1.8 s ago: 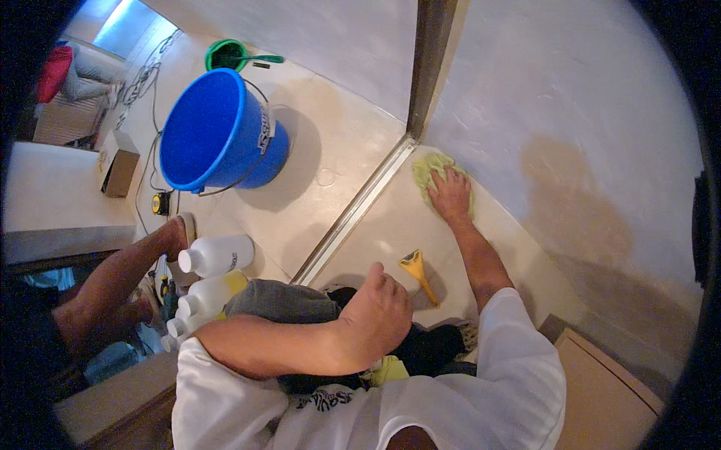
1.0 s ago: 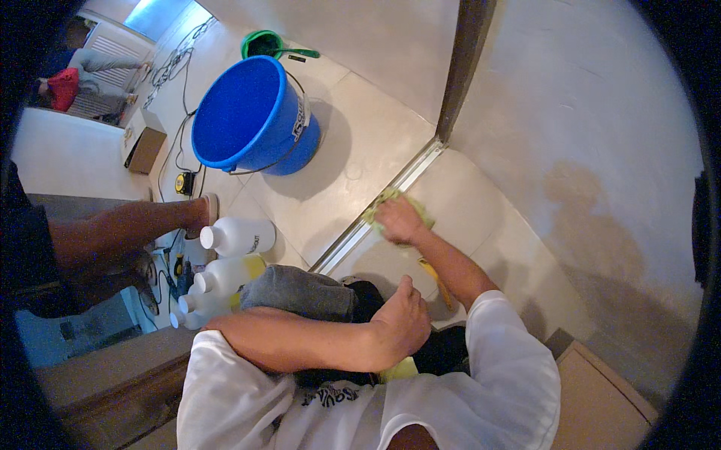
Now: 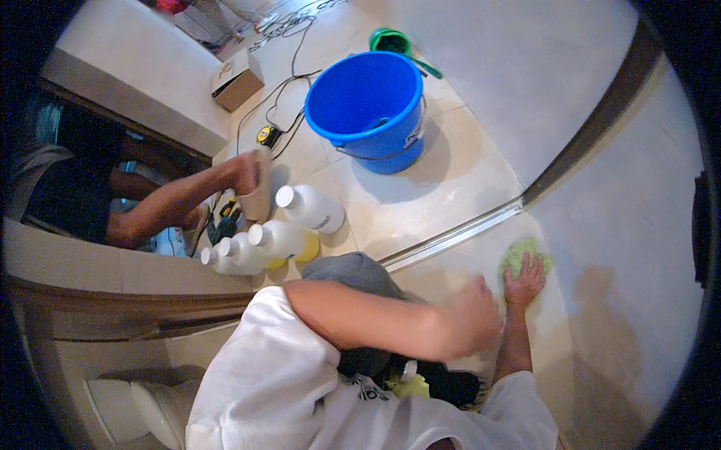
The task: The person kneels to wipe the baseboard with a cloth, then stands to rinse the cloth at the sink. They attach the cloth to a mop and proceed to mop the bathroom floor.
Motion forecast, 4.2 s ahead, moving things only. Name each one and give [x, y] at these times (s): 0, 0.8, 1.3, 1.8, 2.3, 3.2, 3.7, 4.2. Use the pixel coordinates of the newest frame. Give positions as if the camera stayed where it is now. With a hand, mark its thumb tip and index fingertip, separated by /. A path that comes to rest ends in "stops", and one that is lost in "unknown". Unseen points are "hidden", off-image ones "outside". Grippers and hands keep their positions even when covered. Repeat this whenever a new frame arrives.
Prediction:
white labelled plastic bottle: [312, 209] [328, 215] [445, 95] [393, 109] [411, 108] stops
plastic bottle of yellow liquid: [285, 240] [285, 240] [285, 240] [285, 240] [285, 240] [299, 232] [287, 92] [363, 117]
left hand: [481, 336]/[477, 325] [314, 207]/[299, 192] [300, 59]/[284, 34] [370, 117]/[364, 96] [315, 127]/[301, 96] [286, 218]/[269, 212] [251, 76]/[228, 73] [360, 116]/[348, 98]

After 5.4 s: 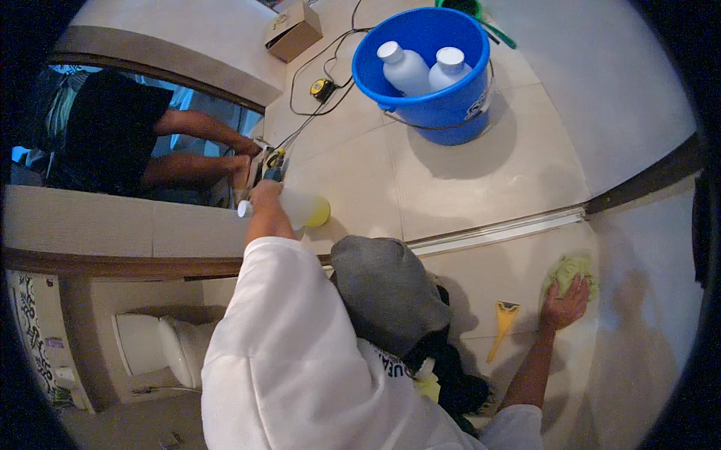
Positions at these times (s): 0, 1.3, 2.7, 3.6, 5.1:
blue bucket: [426, 74] [426, 74] [432, 68] [484, 61] [484, 61]
plastic bottle of yellow liquid: [299, 208] [391, 79] [461, 66] stops
translucent white plastic bottle: [251, 210] [251, 210] [251, 210] [239, 211] [267, 207]
left hand: [278, 185]/[264, 187] [408, 72]/[387, 60] [467, 109]/[450, 105] [230, 183]/[218, 185] [266, 181]/[252, 172]
right hand: [560, 282]/[581, 273] [550, 280]/[573, 270] [545, 284]/[570, 274] stops

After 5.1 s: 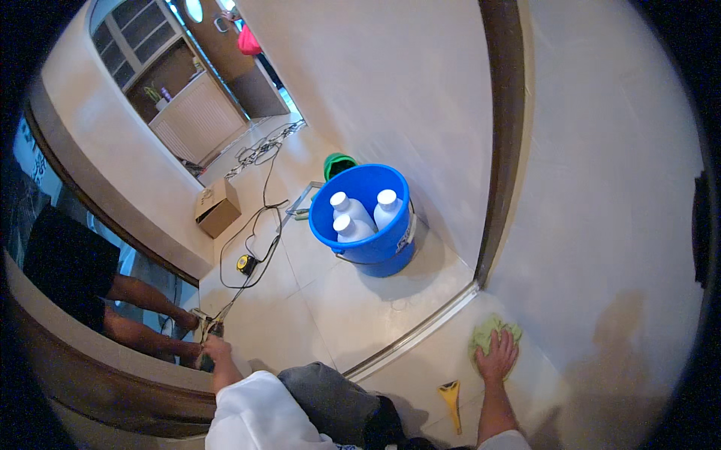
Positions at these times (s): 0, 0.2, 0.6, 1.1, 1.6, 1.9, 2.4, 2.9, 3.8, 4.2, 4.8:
light green cloth: [495, 336] [492, 334] [494, 334] [493, 334] [492, 333] [492, 335] [494, 332] [487, 329] [424, 352] [503, 346] [476, 409]
translucent white plastic bottle: [229, 362] [250, 324] [284, 186] [364, 172] [369, 181] stops
left hand: [223, 342]/[210, 335] [234, 308]/[216, 301] [266, 155]/[248, 145] [357, 141]/[341, 132] [365, 152]/[347, 155] [366, 155]/[351, 152] [338, 216]/[319, 199] [344, 203]/[329, 193] [370, 199]/[355, 190] [370, 196]/[354, 188] [375, 202]/[359, 192]
right hand: [481, 351]/[497, 332] [479, 349]/[494, 330] [479, 348]/[496, 330] [479, 350]/[495, 332] [477, 349]/[493, 331] [478, 350]/[494, 332] [485, 349]/[498, 330] [477, 339]/[494, 317] [424, 362]/[428, 342] [498, 348]/[512, 333] [464, 420]/[471, 400]

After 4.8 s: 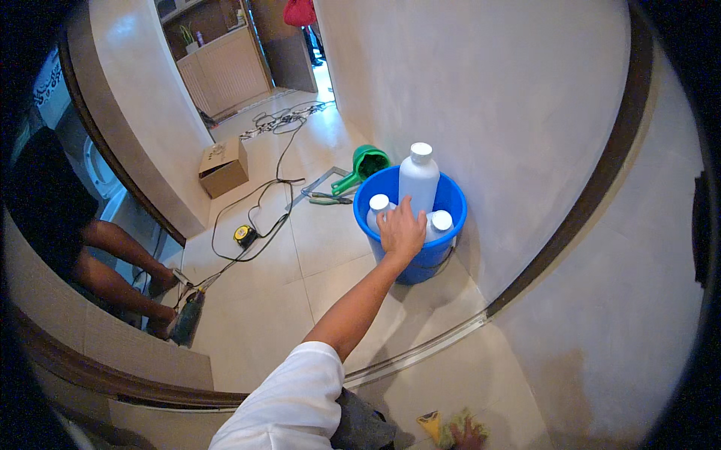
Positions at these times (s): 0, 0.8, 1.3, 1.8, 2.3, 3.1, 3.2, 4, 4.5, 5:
light green cloth: [464, 431] [461, 425] [484, 404] [463, 393] [443, 403] [492, 362] [498, 375] outside [510, 419] [490, 363]
yellow scraper: [431, 426] [437, 423] [495, 376] [474, 358] [456, 302] [384, 196] [380, 193] [391, 193] stops
left hand: [421, 214]/[406, 199] [418, 218]/[405, 202] [446, 323]/[454, 309] [458, 399]/[455, 381] [448, 340]/[444, 340] [403, 220]/[393, 222] [400, 215]/[390, 217] [406, 219]/[392, 218] stops
right hand: [451, 440]/[460, 422] [441, 433]/[451, 415] [488, 381]/[497, 373] [467, 365]/[482, 358] [440, 403]/[458, 389] [477, 361]/[490, 347] [484, 375]/[499, 362] outside [508, 405]/[525, 406] [473, 356]/[487, 344]

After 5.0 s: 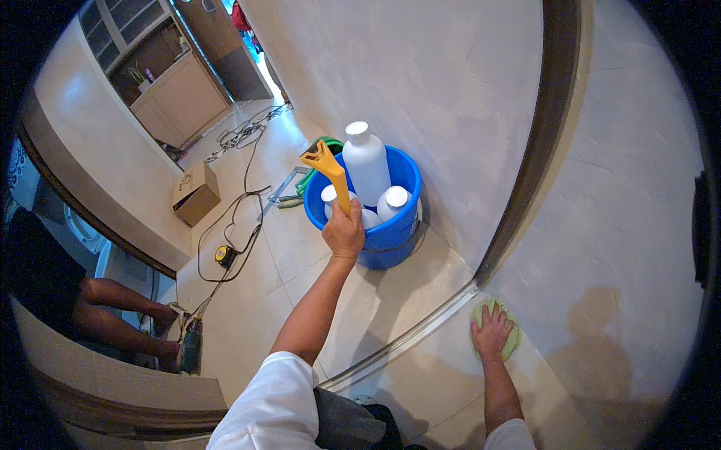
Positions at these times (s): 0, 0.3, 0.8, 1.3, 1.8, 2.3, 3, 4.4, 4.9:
light green cloth: [495, 326] [474, 349] [450, 367] [508, 341] [530, 373] [500, 409] hidden hidden hidden
yellow scraper: [337, 175] [341, 176] [339, 175] [338, 175] [330, 188] [347, 219] [286, 426] hidden hidden
blue bucket: [367, 206] [368, 205] [369, 205] [368, 205] [366, 202] [342, 197] stops
left hand: [355, 199]/[345, 201] [358, 199]/[347, 201] [356, 200]/[345, 202] [354, 200]/[345, 203] [352, 209]/[342, 211] [371, 248]/[372, 260] outside unknown
right hand: [474, 322]/[488, 306] [446, 350]/[457, 334] [429, 372]/[435, 355] [492, 339]/[504, 324] [516, 376]/[529, 361] [488, 393]/[502, 372] unknown

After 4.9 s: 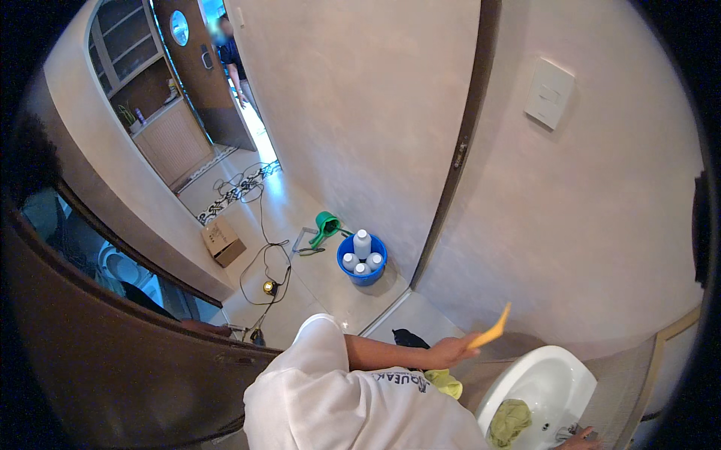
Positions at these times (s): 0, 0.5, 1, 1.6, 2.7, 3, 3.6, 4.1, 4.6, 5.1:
yellow scraper: [492, 331] [539, 399] [527, 410] [523, 411] [512, 417] [520, 423] [523, 434] [530, 415] [538, 399] [534, 419]
left hand: [478, 353]/[477, 340] [531, 401]/[528, 400] [526, 407]/[515, 409] [526, 407]/[517, 411] [513, 405]/[509, 399] [518, 415]/[514, 409] [536, 432]/[533, 420] [529, 406]/[529, 402] [525, 401]/[524, 397] [511, 382]/[518, 373]
right hand: [595, 423]/[600, 438] [593, 428]/[592, 437] [590, 434]/[587, 440] [564, 410]/[556, 409] [542, 420]/[544, 418] [549, 413]/[550, 411] [581, 432]/[585, 433] [575, 431]/[593, 431] [531, 407]/[524, 407] [521, 430]/[526, 431]

